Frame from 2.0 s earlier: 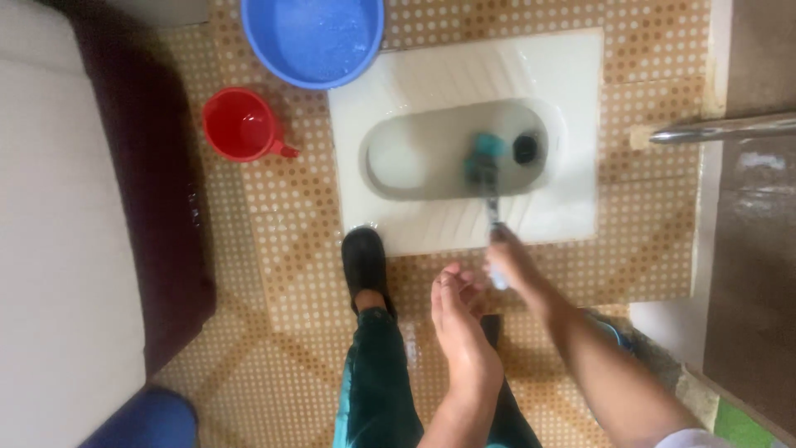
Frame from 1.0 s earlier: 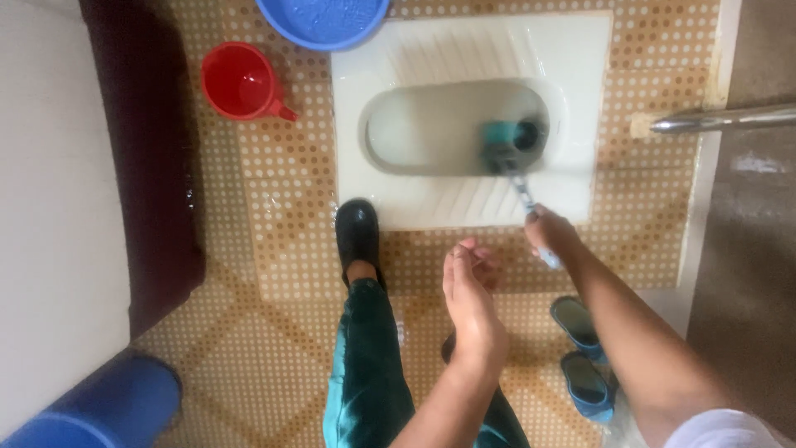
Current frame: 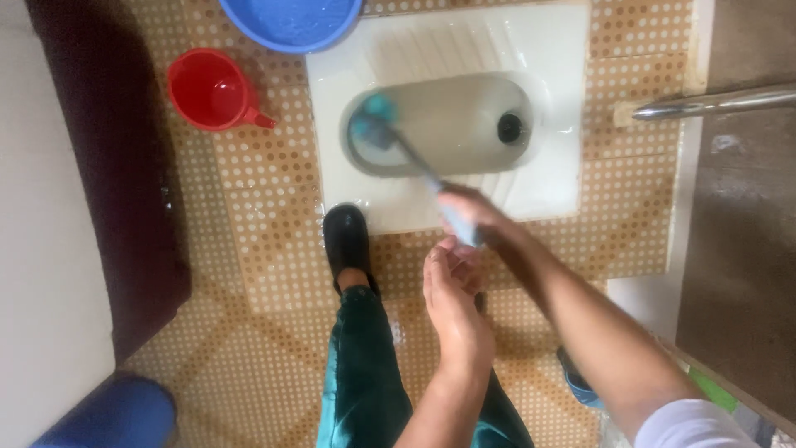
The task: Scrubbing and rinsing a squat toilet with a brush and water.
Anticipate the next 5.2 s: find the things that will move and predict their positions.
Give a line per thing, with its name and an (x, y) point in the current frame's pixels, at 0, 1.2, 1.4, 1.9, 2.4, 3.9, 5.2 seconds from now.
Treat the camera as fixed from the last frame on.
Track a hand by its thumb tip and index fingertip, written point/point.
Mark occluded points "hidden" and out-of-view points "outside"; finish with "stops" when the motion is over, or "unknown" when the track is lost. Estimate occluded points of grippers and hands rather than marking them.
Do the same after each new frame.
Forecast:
toilet brush with teal bristles: (417, 162) (511, 144) (489, 170) (421, 184) (429, 178) (548, 64) (647, 67)
left hand: (436, 254)/(457, 242) (441, 258)/(462, 249) (436, 256)/(460, 246) (441, 241)/(433, 231) (450, 216)/(461, 221) (466, 258)/(483, 258) (479, 257)/(502, 260)
right hand: (443, 198)/(443, 191) (515, 155)/(501, 161) (478, 184)/(477, 186) (429, 215)/(431, 239) outside (517, 151)/(536, 121) (597, 148)/(613, 135)

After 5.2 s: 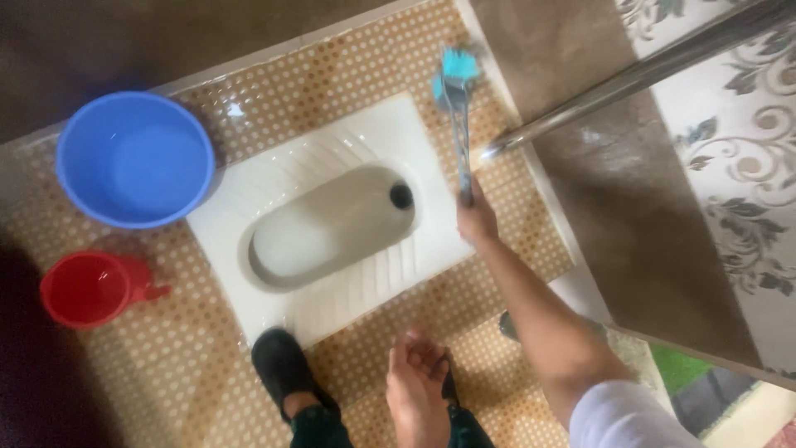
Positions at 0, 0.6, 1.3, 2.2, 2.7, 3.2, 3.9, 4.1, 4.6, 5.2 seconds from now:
toilet brush with teal bristles: (460, 134) (455, 183) (517, 228) (499, 351) (459, 361) (365, 442) outside (383, 383) (434, 326) (496, 290)
left hand: (395, 343)/(416, 335) (384, 348)/(409, 339) (372, 387)/(400, 374) outside outside outside outside outside outside (409, 401)/(440, 389)
right hand: (458, 203)/(466, 187) (475, 253)/(484, 228) (543, 305)/(545, 272) (518, 426)/(529, 394) (455, 428)/(462, 390) outside outside outside/(419, 424) (474, 403)/(473, 367) (524, 359)/(527, 328)

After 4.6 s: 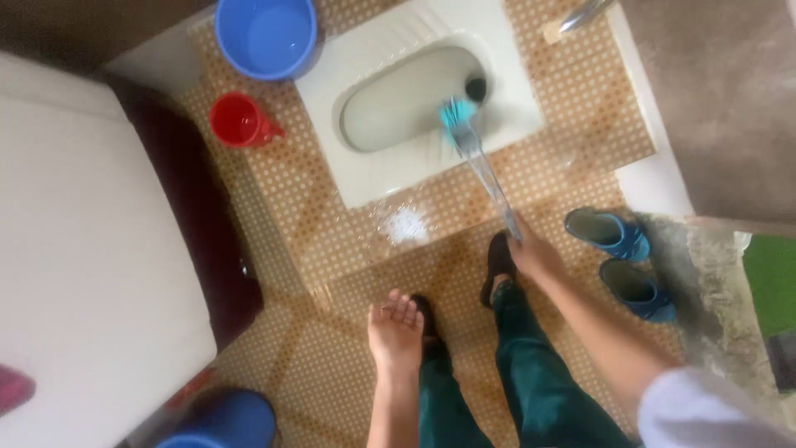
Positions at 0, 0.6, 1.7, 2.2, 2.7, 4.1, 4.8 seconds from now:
toilet brush with teal bristles: (484, 172) (552, 149) (404, 87) outside outside outside (552, 132)
left hand: (372, 306)/(395, 296) (446, 190)/(473, 187) (402, 141)/(425, 129) (417, 156)/(436, 151) (426, 129)/(452, 124) (436, 138)/(462, 133) (457, 169)/(480, 168)
right hand: (511, 240)/(516, 213) (568, 213)/(578, 189) (449, 137)/(449, 117) (522, 53)/(522, 61) (520, 17)/(525, 11) (547, 63)/(553, 70) (575, 194)/(581, 180)

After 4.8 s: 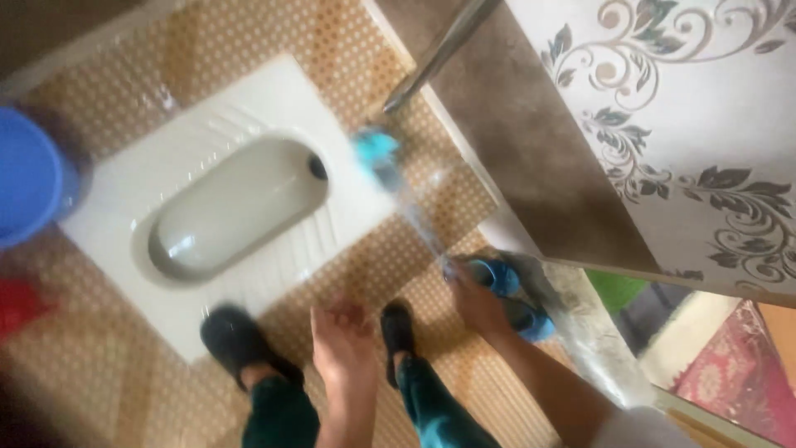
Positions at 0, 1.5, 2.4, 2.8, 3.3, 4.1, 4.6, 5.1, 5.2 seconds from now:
toilet brush with teal bristles: (413, 212) (281, 438) (267, 407) (350, 324) (434, 233) (277, 148) (303, 170) (280, 161) (264, 161)
left hand: (317, 305)/(344, 296) outside outside outside (290, 361)/(312, 353) (258, 301)/(281, 284) (230, 307)/(254, 286) (262, 307)/(284, 288) (266, 308)/(287, 289)
right hand: (451, 274)/(453, 255) outside (333, 446)/(329, 413) (416, 363)/(408, 334) (469, 290)/(468, 270) (331, 209)/(333, 186) (352, 229)/(354, 205) (334, 222)/(335, 198) (318, 218)/(319, 192)

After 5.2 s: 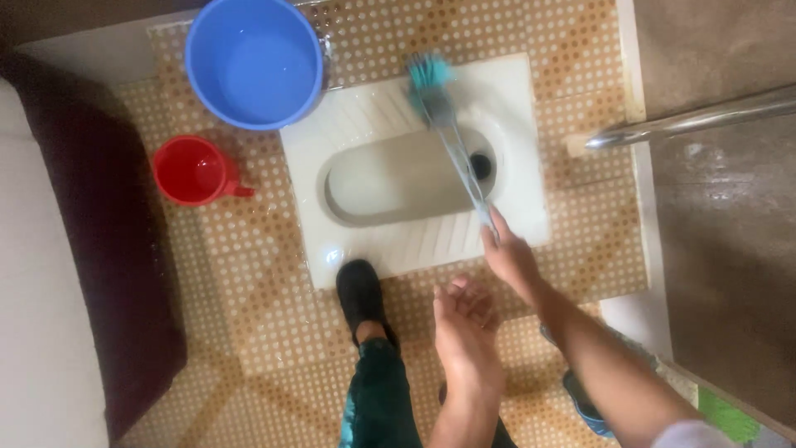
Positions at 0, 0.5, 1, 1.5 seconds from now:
toilet brush with teal bristles: (458, 152) (497, 134) (448, 114) (587, 196)
left hand: (438, 292)/(465, 285) (436, 297)/(463, 288) (449, 290)/(477, 284) (457, 286)/(487, 282)
right hand: (482, 224)/(490, 200) (518, 206)/(528, 182) (502, 191)/(504, 169) (579, 259)/(588, 246)

